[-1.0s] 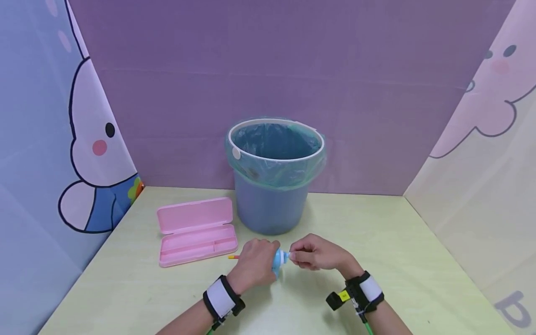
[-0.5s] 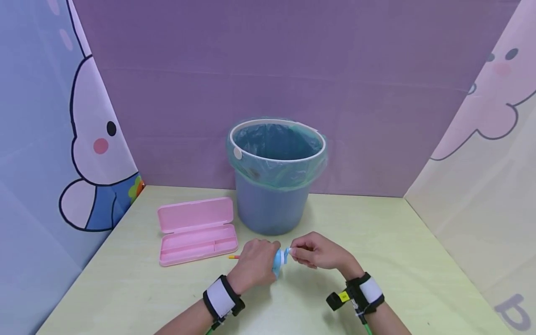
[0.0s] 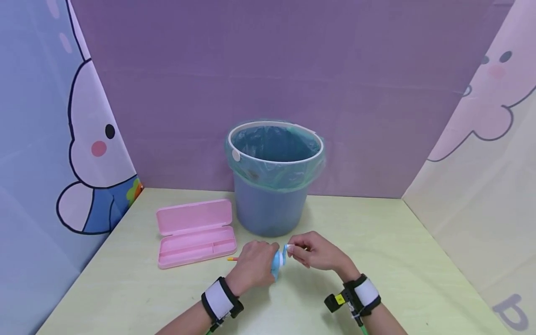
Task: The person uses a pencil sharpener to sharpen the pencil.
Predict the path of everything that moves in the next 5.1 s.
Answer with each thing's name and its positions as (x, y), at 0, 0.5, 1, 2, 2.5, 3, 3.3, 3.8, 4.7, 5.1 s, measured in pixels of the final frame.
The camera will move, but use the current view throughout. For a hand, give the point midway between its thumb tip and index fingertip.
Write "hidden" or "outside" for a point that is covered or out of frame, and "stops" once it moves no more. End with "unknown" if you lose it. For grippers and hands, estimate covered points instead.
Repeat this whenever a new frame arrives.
right hand: (286, 248) (284, 244) (284, 243) (282, 247) (282, 250) (283, 254) (284, 262) (284, 267) (287, 279) (289, 280)

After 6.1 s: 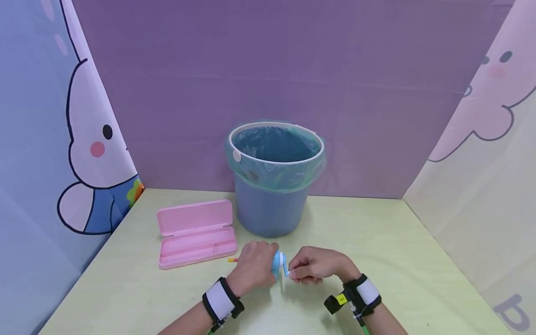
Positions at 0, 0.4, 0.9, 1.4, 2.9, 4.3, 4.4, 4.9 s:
right hand: (291, 272) (292, 267) (292, 265) (291, 262) (286, 247) stops

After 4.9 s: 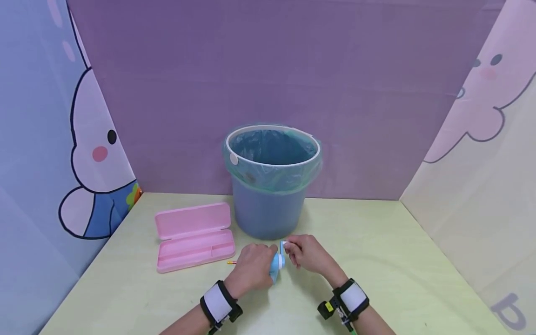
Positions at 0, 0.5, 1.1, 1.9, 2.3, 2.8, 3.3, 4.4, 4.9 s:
right hand: (282, 245) (282, 247) (281, 248) (283, 261) (284, 268) (285, 277) (287, 280) (290, 275) (289, 266)

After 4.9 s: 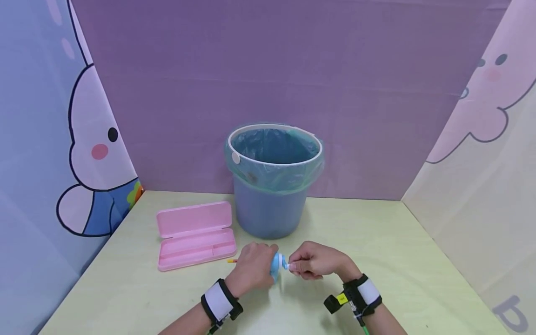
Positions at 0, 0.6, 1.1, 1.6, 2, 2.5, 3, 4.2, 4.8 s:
right hand: (291, 266) (290, 261) (289, 257) (287, 249) (285, 245) (284, 245) (285, 265) (290, 280) (290, 261)

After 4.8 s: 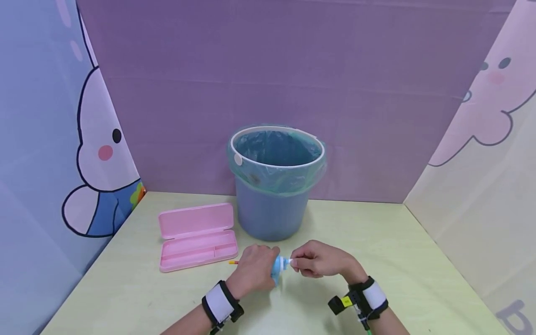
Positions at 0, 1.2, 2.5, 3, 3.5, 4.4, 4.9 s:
right hand: (292, 263) (286, 248) (287, 277) (288, 282) (290, 284) (291, 268) (289, 261)

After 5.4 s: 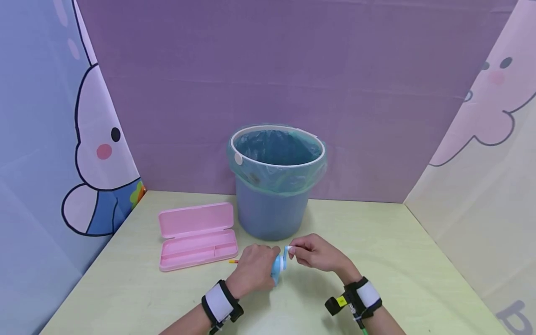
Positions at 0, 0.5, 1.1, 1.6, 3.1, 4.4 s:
right hand: (287, 250) (286, 247) (285, 249) (285, 263) (290, 273) (286, 248)

